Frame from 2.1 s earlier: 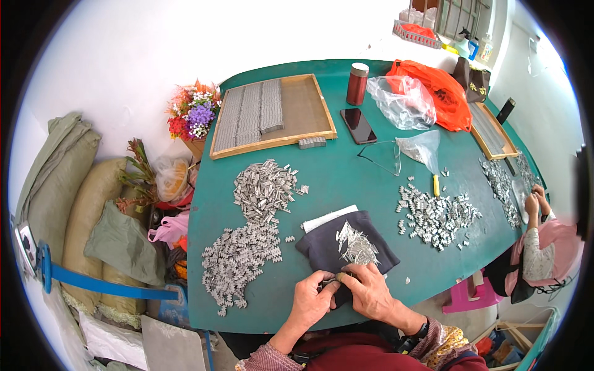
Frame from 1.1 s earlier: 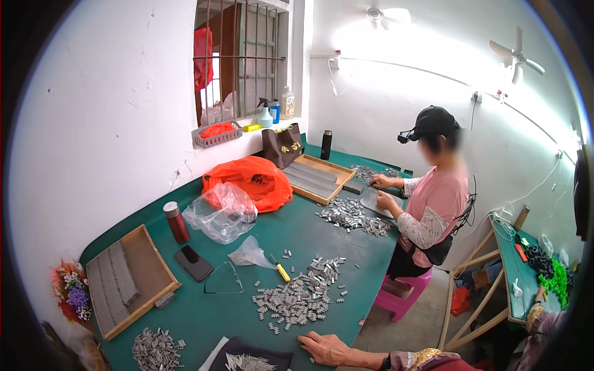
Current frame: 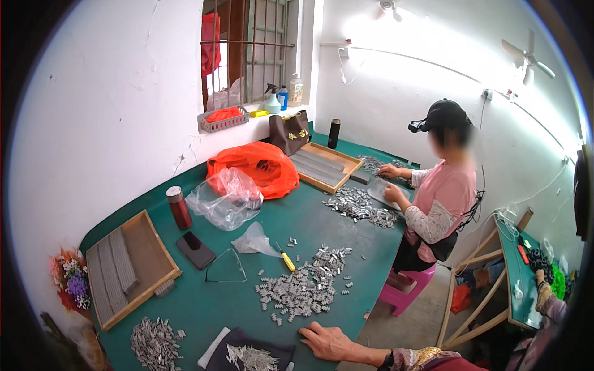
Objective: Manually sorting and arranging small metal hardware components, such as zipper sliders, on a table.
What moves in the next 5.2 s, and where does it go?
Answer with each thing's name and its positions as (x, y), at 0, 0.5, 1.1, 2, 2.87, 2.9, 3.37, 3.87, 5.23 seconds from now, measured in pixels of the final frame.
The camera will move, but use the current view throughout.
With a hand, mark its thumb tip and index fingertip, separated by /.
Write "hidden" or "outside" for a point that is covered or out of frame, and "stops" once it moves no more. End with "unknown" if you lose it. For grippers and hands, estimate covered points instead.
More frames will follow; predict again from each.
metal link band strip: hidden hidden outside outside (172, 298) (172, 298) (163, 293) stops
right hand: (304, 342)/(302, 331) (302, 340)/(300, 330) (318, 332)/(312, 325) outside (186, 299)/(185, 295) (185, 296)/(184, 293) (178, 291)/(172, 283) (175, 291)/(166, 277) (176, 287)/(166, 268)

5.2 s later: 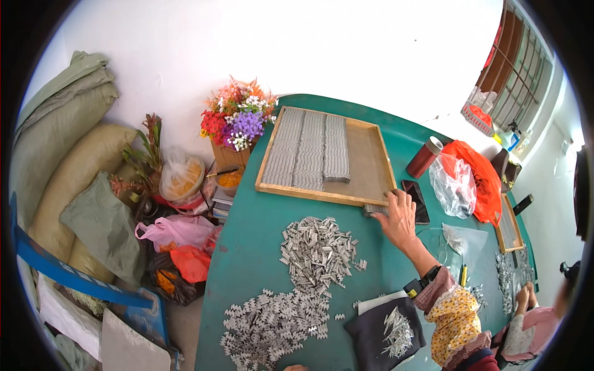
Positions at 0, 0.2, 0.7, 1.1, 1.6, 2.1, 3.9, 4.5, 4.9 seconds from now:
short metal link band: hidden hidden hidden hidden hidden (322, 363) (354, 363) (351, 365) (344, 367)
left hand: outside/(306, 370) (308, 368)/(308, 365) (309, 365)/(308, 363) (308, 362)/(308, 361) (307, 360)/(306, 355) (327, 369)/(330, 363) (352, 367)/(350, 364) (351, 370)/(348, 365) (341, 365)/(341, 363)
right hand: (378, 215)/(389, 193) (382, 219)/(391, 198) (347, 323)/(345, 315) (349, 285)/(351, 279) (345, 316)/(349, 312) (344, 361)/(346, 355) (364, 364)/(370, 361) (360, 366)/(364, 362) (360, 367)/(361, 364)

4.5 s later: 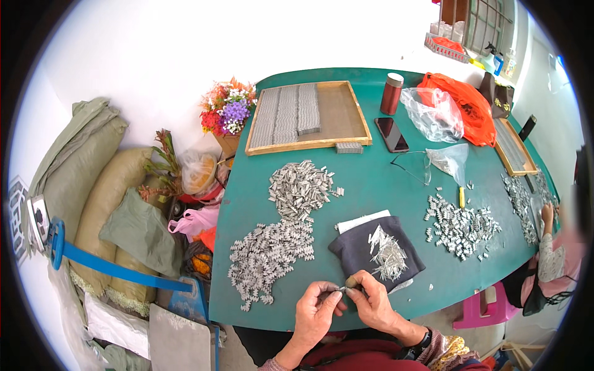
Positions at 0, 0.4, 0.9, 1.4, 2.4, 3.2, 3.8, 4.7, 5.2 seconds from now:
left hand: (338, 293)/(337, 290) (329, 289)/(330, 288) (334, 292)/(333, 289) (333, 294)/(332, 292) (339, 291)/(340, 289) (338, 290)/(339, 288) (334, 293)/(335, 291) (348, 290)/(348, 289) (350, 290)/(349, 289)
right hand: (350, 291)/(351, 285) (350, 293)/(346, 286) (345, 293)/(347, 287) (351, 292)/(346, 284) (354, 291)/(354, 287) (365, 280)/(364, 274) (376, 272)/(376, 267) (385, 257)/(385, 252) (377, 259)/(381, 256)

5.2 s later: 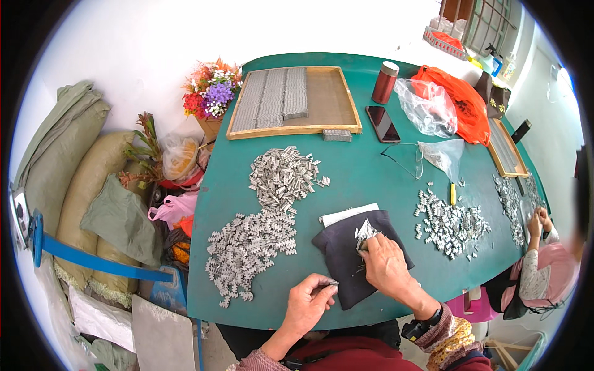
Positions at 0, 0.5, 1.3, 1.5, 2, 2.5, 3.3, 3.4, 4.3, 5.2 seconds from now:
short metal link band: (330, 283) (334, 282) (341, 278) (341, 279) (344, 285) (309, 293) (268, 298) (268, 299) (284, 292) (271, 302)
small toothed metal link: hidden hidden hidden hidden hidden hidden (278, 275) (279, 277) (294, 287) hidden
left hand: (334, 287)/(334, 286) (337, 286)/(337, 284) (344, 283)/(344, 282) (343, 284)/(343, 283) (347, 290)/(346, 287) (314, 295)/(316, 294) (275, 302)/(275, 298) (275, 302)/(275, 297) (285, 296)/(286, 294) (275, 304)/(278, 299)
right hand: (364, 255)/(368, 251) (364, 254)/(368, 252) (352, 275)/(353, 271) (351, 277)/(353, 273) (360, 297)/(353, 279) (333, 286)/(321, 273) (287, 277)/(288, 272) (285, 279)/(288, 274) (294, 293)/(294, 285) (285, 301)/(280, 295)

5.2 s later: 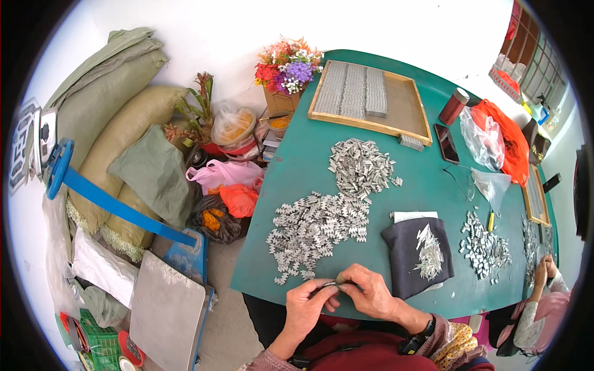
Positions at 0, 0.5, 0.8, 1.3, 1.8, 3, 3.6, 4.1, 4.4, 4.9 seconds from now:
short metal link band: (329, 285) (292, 293) (297, 293) (309, 285) (321, 284) (302, 283) (303, 284) (308, 287) (317, 286) (319, 286)
small toothed metal link: hidden hidden hidden hidden hidden (351, 262) (350, 277) (350, 279) (356, 281) (352, 276)
left hand: (332, 288)/(335, 284) (298, 293)/(301, 292) (301, 294)/(304, 293) (315, 288)/(318, 286) (328, 287)/(329, 284) (308, 285)/(311, 281) (309, 287)/(311, 283) (315, 288)/(317, 284) (323, 288)/(325, 285) (328, 288)/(330, 286)
right hand: (343, 286)/(342, 279) (324, 278)/(315, 269) (353, 271)/(352, 266) (355, 281)/(354, 275) (351, 274)/(353, 271) (356, 267)/(354, 259) (362, 280)/(359, 274) (358, 281)/(352, 274) (367, 287)/(360, 282) (354, 280)/(361, 276)

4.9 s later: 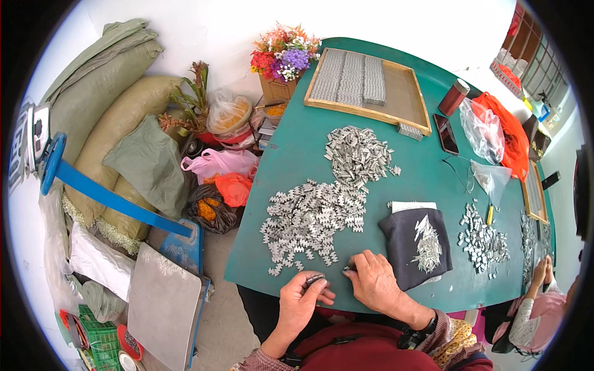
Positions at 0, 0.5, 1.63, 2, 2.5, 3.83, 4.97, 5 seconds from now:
short metal link band: (314, 278) (344, 275) (368, 266) hidden hidden hidden (388, 264) (388, 264)
left hand: (322, 280)/(324, 277) (349, 278)/(350, 277) (373, 269)/(374, 268) unknown
right hand: (349, 272)/(356, 268) (361, 276)/(364, 269) (418, 265)/(420, 259) (424, 255)/(421, 234) (423, 255)/(423, 235) (424, 254)/(420, 241) (409, 257)/(409, 253) (407, 258)/(408, 255)

